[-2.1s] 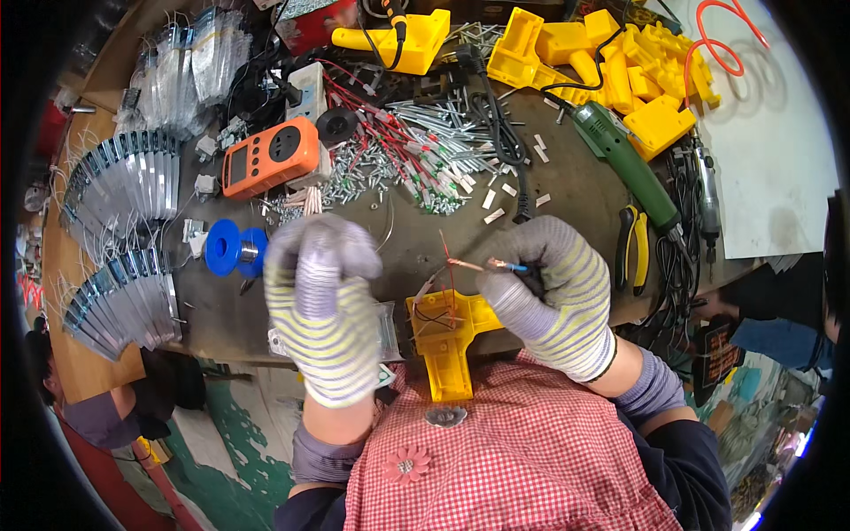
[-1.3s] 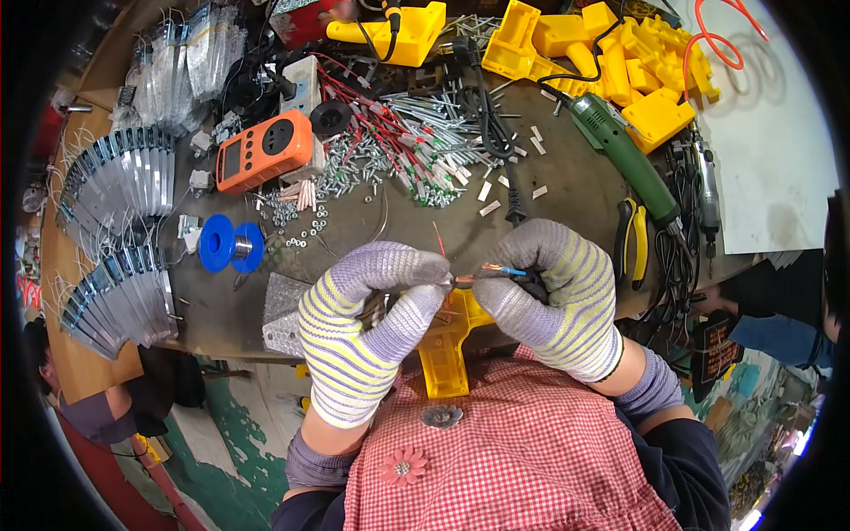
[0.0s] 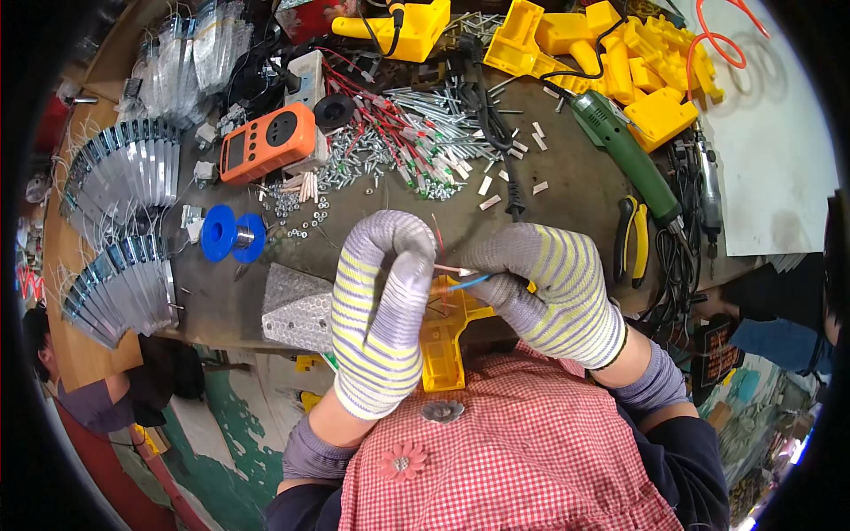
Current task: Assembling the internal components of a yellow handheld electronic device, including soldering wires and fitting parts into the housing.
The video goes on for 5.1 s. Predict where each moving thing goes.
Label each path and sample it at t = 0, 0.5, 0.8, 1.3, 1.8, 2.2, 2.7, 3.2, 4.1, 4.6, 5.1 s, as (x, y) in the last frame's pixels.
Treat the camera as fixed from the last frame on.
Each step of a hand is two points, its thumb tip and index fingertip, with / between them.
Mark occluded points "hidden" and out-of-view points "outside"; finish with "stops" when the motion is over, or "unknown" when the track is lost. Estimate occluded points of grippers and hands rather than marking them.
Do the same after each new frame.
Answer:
yellow device housing with bubble-wrapped blade and wires: (442, 319) (442, 319) (442, 319) (428, 318) (425, 317) (434, 314) (430, 314) (436, 311) (440, 300) (437, 309) (431, 315)
black power cord: (514, 196) (515, 183) (515, 183) (494, 206) (493, 206) (489, 202) (488, 203) (488, 202) (489, 198) (484, 194) (480, 198)
small white insulating sleeve: (464, 271) (458, 269) (455, 267) (444, 320) (443, 323) hidden hidden hidden hidden (493, 321) hidden
left hand: (434, 270)/(432, 256) (410, 344)/(394, 328) (425, 335)/(415, 317) (404, 312)/(404, 299) (406, 314)/(410, 297) (416, 328)/(417, 312) (420, 322)/(416, 303) (421, 316)/(420, 299) (442, 323)/(443, 307) (424, 316)/(420, 303) (437, 330)/(438, 314)
right hand: (471, 289)/(468, 259) (466, 311)/(459, 282) (443, 280)/(441, 253) (420, 334)/(431, 313) (423, 336)/(435, 316) (449, 325)/(447, 304) (477, 341)/(486, 306) (471, 331)/(476, 303) (472, 315)/(474, 296) (472, 294)/(470, 282) (470, 333)/(464, 317)

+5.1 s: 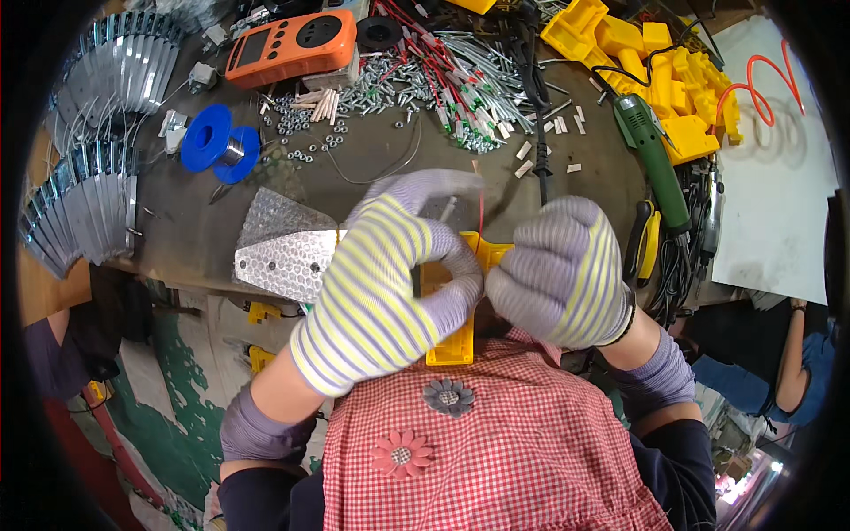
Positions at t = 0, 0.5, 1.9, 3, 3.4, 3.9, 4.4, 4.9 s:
left hand: (457, 294)/(462, 277) (458, 278)/(455, 253) (487, 214)/(483, 147) (517, 253)/(523, 150) (513, 239)/(541, 138) (521, 255)/(554, 147) (512, 251)/(527, 153) (499, 239)/(492, 139)
right hand: (497, 302)/(500, 283) (500, 297)/(493, 271) (518, 273)/(535, 254) (547, 224)/(545, 204) (550, 249)/(538, 228) (558, 249)/(551, 218) (552, 243)/(560, 225) (507, 274)/(521, 256)

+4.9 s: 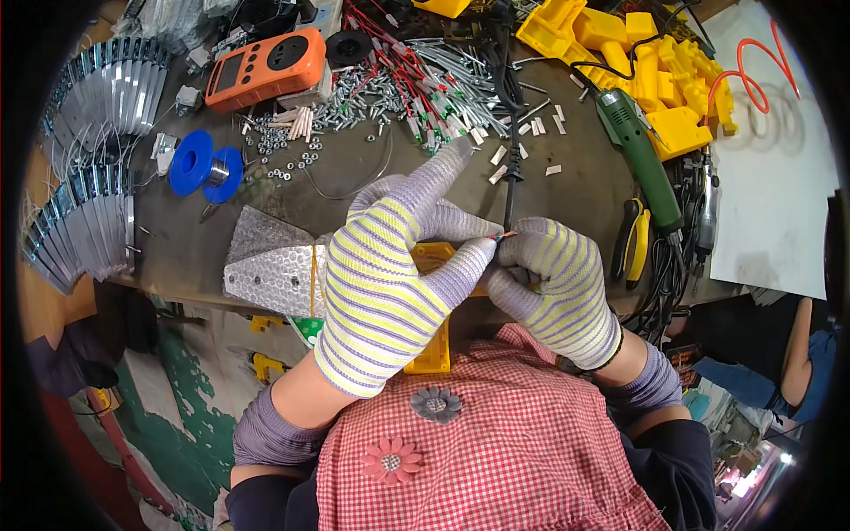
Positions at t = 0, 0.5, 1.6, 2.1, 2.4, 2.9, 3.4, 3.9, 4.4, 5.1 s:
soldering iron with black and orange handle: hidden hidden hidden hidden hidden outside (692, 57) (623, 187) (616, 190) (643, 169)
blue spool of solder wire: (206, 167) (206, 167) (206, 167) (206, 167) (206, 167) (206, 167) (229, 166) (242, 164) (238, 168) (231, 169)
left hand: (470, 249)/(458, 149) (475, 255)/(484, 169) (480, 261)/(508, 168) (480, 259)/(504, 165) (488, 269)/(513, 175) (386, 157)/(362, 154) (414, 263)/(433, 254) (443, 263)/(462, 251) (444, 255)/(458, 245) (367, 211)/(382, 201)
right hand: (483, 283)/(496, 264) (480, 284)/(497, 257) (522, 277)/(518, 262) (529, 280)/(528, 277) (536, 247)/(532, 235) outside (758, 79)/(746, 61) (693, 128)/(664, 122) (688, 128)/(659, 124) (702, 128)/(682, 121)

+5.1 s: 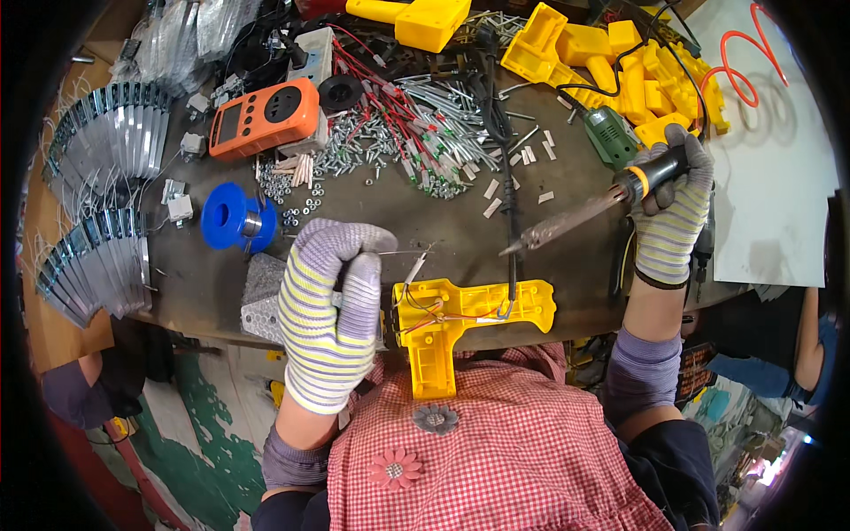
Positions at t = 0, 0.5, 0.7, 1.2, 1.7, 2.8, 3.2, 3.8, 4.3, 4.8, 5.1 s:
soldering iron with black and orange handle: (635, 183) (569, 195) (572, 211) (569, 219) (569, 218) (575, 217) (568, 219) (571, 224) (567, 222) (605, 62) (570, 166)
left hand: (367, 256)/(380, 247) (378, 254)/(386, 238) (382, 267)/(389, 249) (387, 268)/(394, 249) (381, 268)/(392, 252) (385, 265)/(393, 251) (388, 264)/(398, 250) (404, 263)/(417, 245) (390, 259)/(403, 243) (371, 319)/(375, 307) (394, 317)/(403, 308)
right hand: (691, 134)/(670, 129) (659, 140)/(635, 134) (681, 162)/(656, 162) (680, 173)/(657, 171) (678, 174)/(658, 172) (683, 175)/(657, 174) (677, 177)/(656, 175) (677, 177)/(658, 180) (678, 178)/(655, 176) (709, 85)/(662, 50) (622, 63)/(584, 75)

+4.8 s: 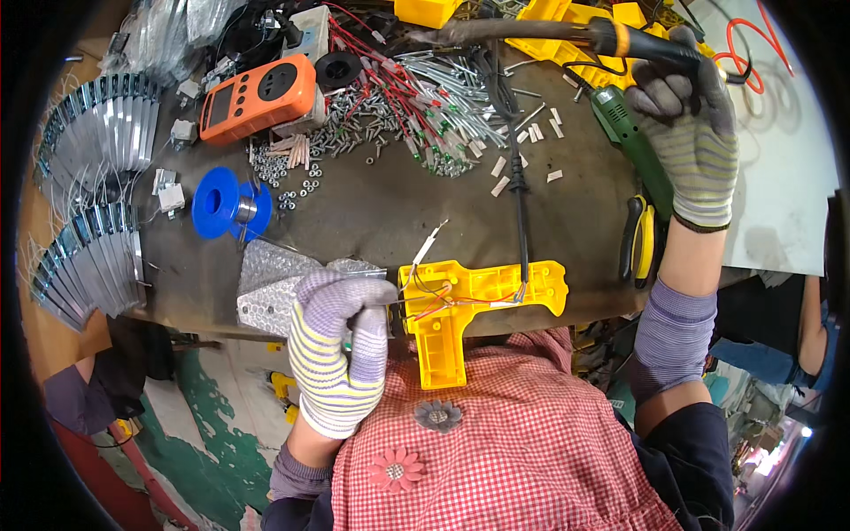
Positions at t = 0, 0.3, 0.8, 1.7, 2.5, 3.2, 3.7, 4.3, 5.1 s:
soldering iron with black and orange handle: (615, 38) (581, 144) (530, 156) (582, 139) (559, 145) (559, 145) outside outside outside
blue spool of solder wire: (231, 206) (234, 206) (234, 205) (201, 181) (229, 197) (230, 194) (196, 189) stops
left hand: (375, 306)/(380, 292) (400, 302)/(410, 292) (400, 295)/(412, 285) (308, 228)/(314, 215) (389, 292)/(397, 281) (374, 262)/(382, 248) (325, 231)/(326, 218) (332, 254)/(318, 218) (435, 346)/(435, 313)
right hand: (720, 66)/(673, 29) (634, 39)/(594, 51) (572, 48)/(529, 75) (636, 41)/(604, 52) (595, 40)/(567, 61) (604, 46)/(567, 64) outside (533, 165)/(533, 156) (501, 312)/(501, 285)

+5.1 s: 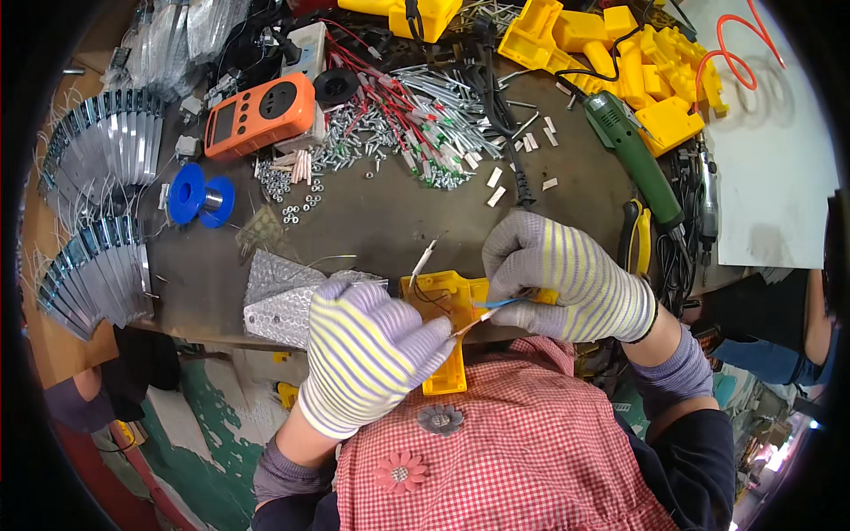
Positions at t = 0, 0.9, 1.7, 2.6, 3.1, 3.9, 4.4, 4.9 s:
yellow device housing with bubble-wrapped blade and wires: (442, 315) (450, 311) (450, 315) (447, 319) (449, 320) (448, 289) stops
black power cord: (522, 189) (517, 184) (521, 133) stops
small white insulating sleeve: (497, 196) (497, 196) hidden (512, 238) (493, 267) hidden hidden hidden
left hand: (436, 354)/(435, 323) (480, 313)/(476, 259) (461, 288)/(454, 279) (464, 290)/(457, 276) (474, 297)/(460, 276) (405, 339)/(372, 262) (196, 101)/(196, 86) (206, 47)/(204, 48)
right hand: (499, 320)/(498, 294) (500, 312)/(506, 290) (490, 192)/(487, 183) (523, 235)/(517, 221) (515, 258)/(505, 235) (519, 175)/(527, 163) (577, 295)/(578, 277) (536, 310)/(536, 295)

